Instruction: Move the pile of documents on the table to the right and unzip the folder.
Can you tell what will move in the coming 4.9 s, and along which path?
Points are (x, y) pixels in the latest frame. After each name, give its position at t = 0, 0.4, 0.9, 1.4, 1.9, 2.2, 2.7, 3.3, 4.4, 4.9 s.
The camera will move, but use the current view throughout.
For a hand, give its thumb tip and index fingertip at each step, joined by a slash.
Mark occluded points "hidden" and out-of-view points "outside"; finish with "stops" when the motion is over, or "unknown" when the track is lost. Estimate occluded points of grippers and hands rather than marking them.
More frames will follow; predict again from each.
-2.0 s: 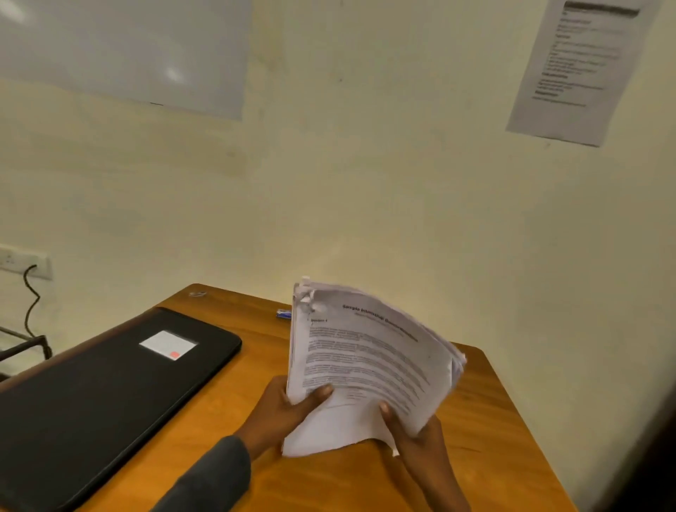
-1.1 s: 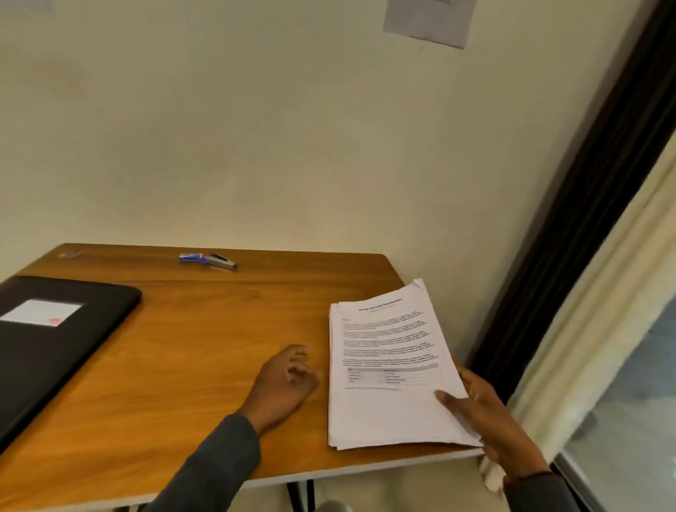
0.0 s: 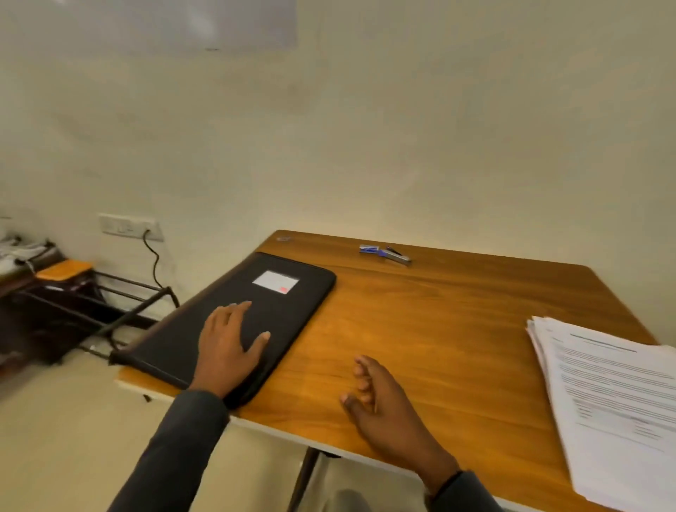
black zippered folder: (238, 322) (239, 321) (289, 331) (386, 360) (390, 358) (391, 361) (380, 357) (385, 368) (379, 354) (387, 363)
left hand: (268, 333)/(248, 303) (206, 323)/(166, 323) (246, 333)/(223, 353) (331, 345)/(303, 365) (299, 439)/(290, 425) (276, 460)/(293, 448) (313, 393)/(307, 384) (356, 280)/(340, 263) (359, 283)/(331, 269) (362, 282)/(337, 272)
right hand: (340, 395)/(353, 354) (276, 368)/(301, 339) (339, 356)/(373, 324) (444, 403)/(479, 361) (372, 419)/(373, 394) (283, 467)/(293, 434) (351, 408)/(352, 396) (379, 269)/(384, 266) (341, 278)/(348, 278) (344, 276)/(351, 280)

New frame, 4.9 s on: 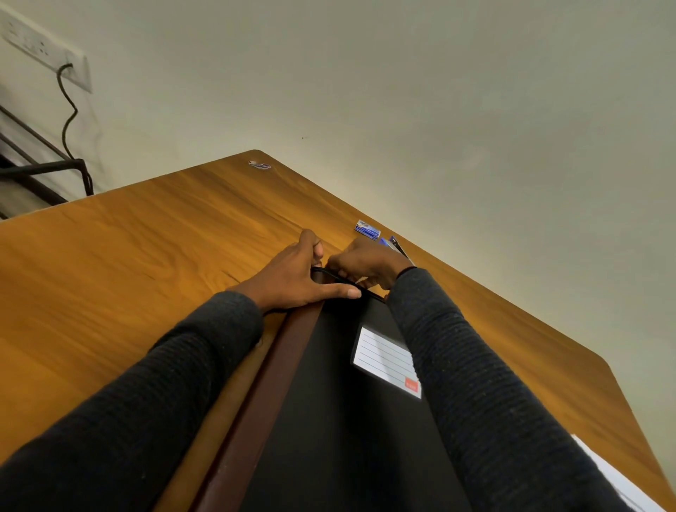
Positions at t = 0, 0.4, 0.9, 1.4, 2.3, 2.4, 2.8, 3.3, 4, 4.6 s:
black zippered folder: (343, 422) (349, 419) (338, 432) (339, 430) (328, 467) (327, 468) (362, 480) outside outside outside
left hand: (356, 291)/(323, 255) (348, 291)/(318, 255) (349, 284)/(321, 266) (444, 333)/(404, 314) (439, 327)/(396, 306) (441, 332)/(397, 311) outside/(461, 465) outside outside outside
right hand: (329, 262)/(336, 271) (378, 282)/(390, 285) (438, 323)/(450, 335) (436, 316)/(442, 330) (479, 464)/(501, 490) (483, 493)/outside outside outside outside outside

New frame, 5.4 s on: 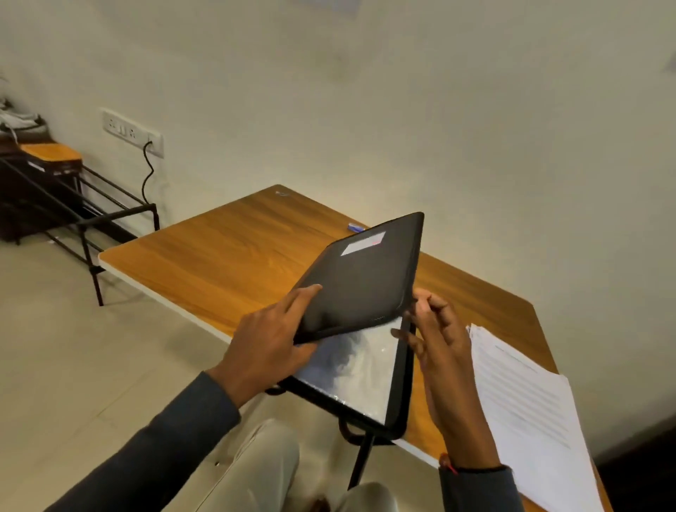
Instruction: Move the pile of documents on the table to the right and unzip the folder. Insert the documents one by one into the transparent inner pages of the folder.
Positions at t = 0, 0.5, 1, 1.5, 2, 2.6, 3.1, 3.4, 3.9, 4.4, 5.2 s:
black zippered folder: (354, 311) (284, 294) (278, 305) (288, 286) stops
stapled printed document: (528, 417) (528, 417) (528, 417) (528, 417) (528, 417) (499, 403) (490, 405) (483, 380) (521, 351) (546, 346) (474, 278)
left hand: (324, 336)/(322, 286) (206, 242)/(161, 215) (194, 296)/(126, 261) (358, 277)/(346, 263) (375, 280)/(389, 265) (470, 342)/(463, 333) (467, 347)/(461, 318) (485, 323)/(485, 320) (512, 309)/(516, 292) (506, 341)/(510, 317) (434, 272)/(440, 261)
right hand: (419, 305)/(405, 293) (357, 367)/(361, 341) (366, 374)/(371, 344) (368, 369)/(383, 332) (419, 349)/(445, 331) (462, 401)/(486, 386) (505, 424)/(540, 424) (522, 426)/(569, 448) (553, 377)/(558, 368) (551, 381)/(578, 369) (493, 308)/(503, 288)

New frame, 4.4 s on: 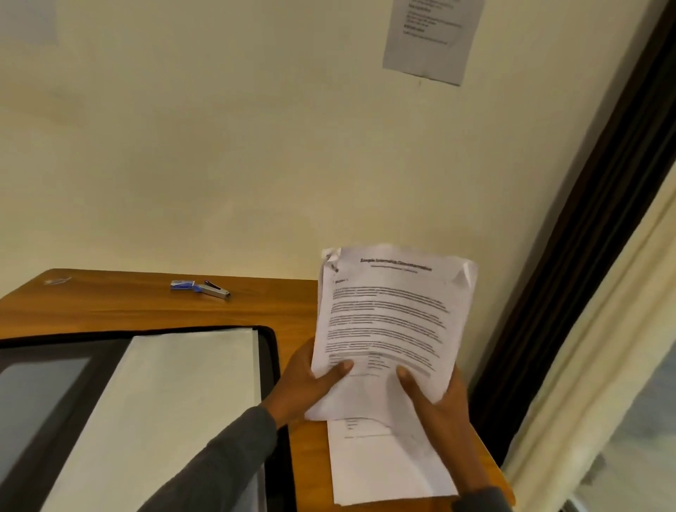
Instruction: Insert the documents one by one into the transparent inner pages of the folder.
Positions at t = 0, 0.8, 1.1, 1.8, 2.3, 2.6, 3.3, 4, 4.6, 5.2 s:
stapled printed document: (389, 338) (289, 299) (205, 281) (211, 277) (226, 258) (236, 252) (269, 238) (251, 234) (203, 274) (196, 298)
transparent plastic folder sleeve: (169, 412) (169, 412) (169, 412) (169, 412) (179, 380) (174, 385) (176, 391) (178, 397) (182, 397) (176, 402)
left hand: (350, 359)/(345, 332) (257, 318)/(260, 301) (189, 302)/(194, 290) (138, 277)/(155, 287) (182, 349)/(185, 324) (178, 347)/(181, 323) (189, 325)/(190, 323) (201, 331)/(202, 333) (201, 322)/(197, 321) (163, 323)/(165, 323)
right hand: (400, 376)/(417, 351) (327, 330)/(331, 303) (250, 310)/(271, 266) (241, 301)/(249, 271) (244, 291)/(263, 259) (248, 284)/(271, 253) (266, 267)/(295, 241) (239, 270)/(263, 242) (230, 306)/(229, 275) (234, 323)/(224, 296)

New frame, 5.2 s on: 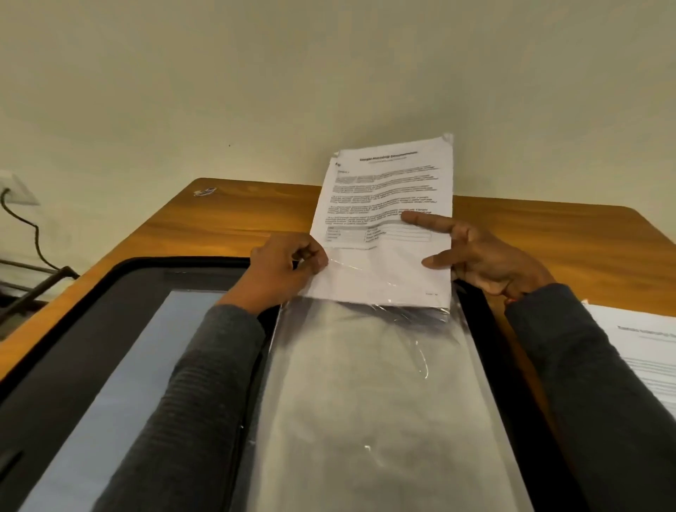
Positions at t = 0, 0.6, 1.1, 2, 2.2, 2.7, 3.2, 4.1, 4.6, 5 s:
stapled printed document: (382, 227) (376, 247) (363, 233) (365, 269) (368, 269) (369, 300) (367, 321) (365, 401) (370, 410) (370, 410)
transparent plastic folder sleeve: (375, 401) (386, 405) (397, 405) (384, 398) (382, 397) (379, 397) (378, 395) (370, 395) (374, 399) (376, 394)
left hand: (328, 258)/(329, 258) (368, 268)/(355, 270) (424, 300)/(391, 276) (356, 270)/(352, 271) (351, 266)/(353, 266) (356, 268)/(359, 266) (356, 268)/(359, 264) (356, 266)/(359, 262) (357, 264)/(359, 263) (361, 272)/(360, 275)
right hand: (425, 267)/(402, 223) (413, 266)/(395, 237) (416, 250)/(407, 215) (415, 245)/(403, 238) (404, 251)/(416, 210) (412, 258)/(399, 243) (402, 247)/(410, 211) (400, 240)/(396, 270) (408, 232)/(381, 254) (397, 275)/(388, 267)

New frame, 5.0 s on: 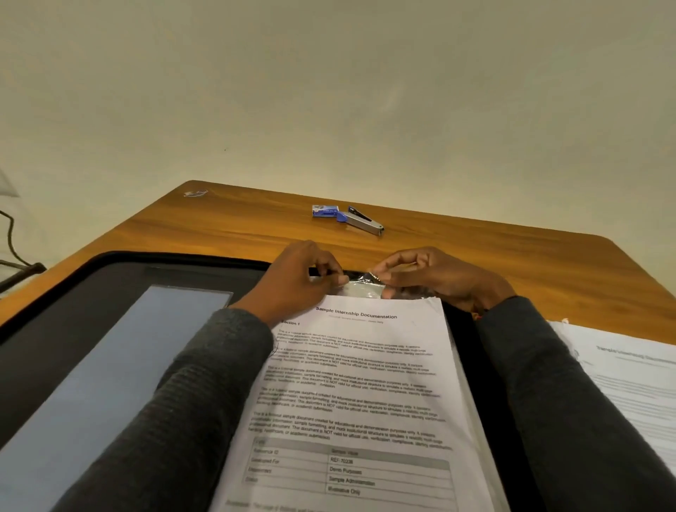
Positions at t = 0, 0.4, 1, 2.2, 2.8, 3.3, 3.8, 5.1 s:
stack of printed documents: (628, 391) (628, 391) (628, 391) (628, 391) (628, 391) (628, 391) outside outside
stapled printed document: (357, 417) (357, 417) (290, 479) (217, 342) stops
transparent plastic folder sleeve: (357, 406) (343, 411) outside (217, 338) stops
stapled printed document: (631, 391) (631, 391) (631, 391) (631, 391) (631, 391) (631, 391) outside outside
left hand: (349, 278)/(348, 280) (334, 259)/(329, 245) (378, 505)/(333, 415) (284, 290)/(274, 249) (337, 292)/(330, 289) (400, 326)/(403, 310) (446, 329)/(439, 313) outside
right hand: (385, 282)/(376, 274) (427, 352)/(468, 284) outside outside (449, 378)/(467, 335) (641, 503)/(670, 472) outside outside

